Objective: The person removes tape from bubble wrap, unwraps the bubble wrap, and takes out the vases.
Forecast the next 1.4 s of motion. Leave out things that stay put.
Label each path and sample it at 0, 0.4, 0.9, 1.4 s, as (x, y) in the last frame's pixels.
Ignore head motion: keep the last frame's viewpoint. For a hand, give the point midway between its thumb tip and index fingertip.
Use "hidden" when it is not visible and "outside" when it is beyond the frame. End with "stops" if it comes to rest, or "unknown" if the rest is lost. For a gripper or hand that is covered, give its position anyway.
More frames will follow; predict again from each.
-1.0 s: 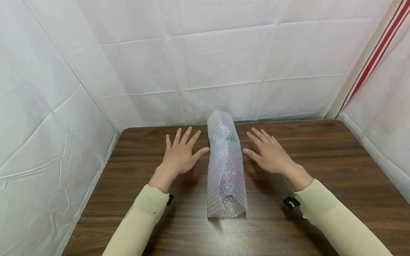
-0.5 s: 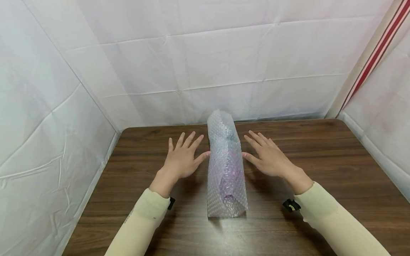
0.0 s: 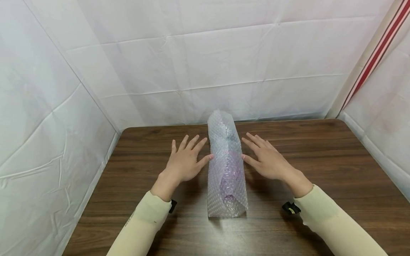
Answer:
left hand: (212, 146) (218, 149) (225, 151) (228, 156)
right hand: (243, 146) (239, 149) (236, 150) (233, 152)

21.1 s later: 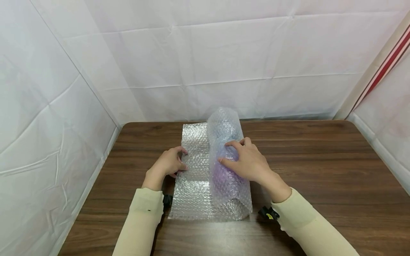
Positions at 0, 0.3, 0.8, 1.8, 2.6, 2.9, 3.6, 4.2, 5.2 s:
right hand: (223, 151) (224, 151) (226, 149) (234, 147) (239, 146) (238, 147) (238, 148) (242, 147) (251, 147)

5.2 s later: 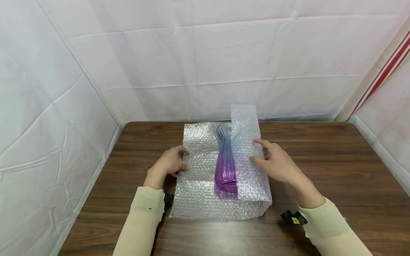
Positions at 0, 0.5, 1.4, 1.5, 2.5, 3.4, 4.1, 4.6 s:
clear bubble wrap sheet: (222, 167) (223, 167) (226, 167) (226, 167) (228, 167) (229, 167) stops
right hand: (252, 147) (256, 148) (257, 148) (257, 148) (263, 150) (266, 152) (270, 154) (273, 155)

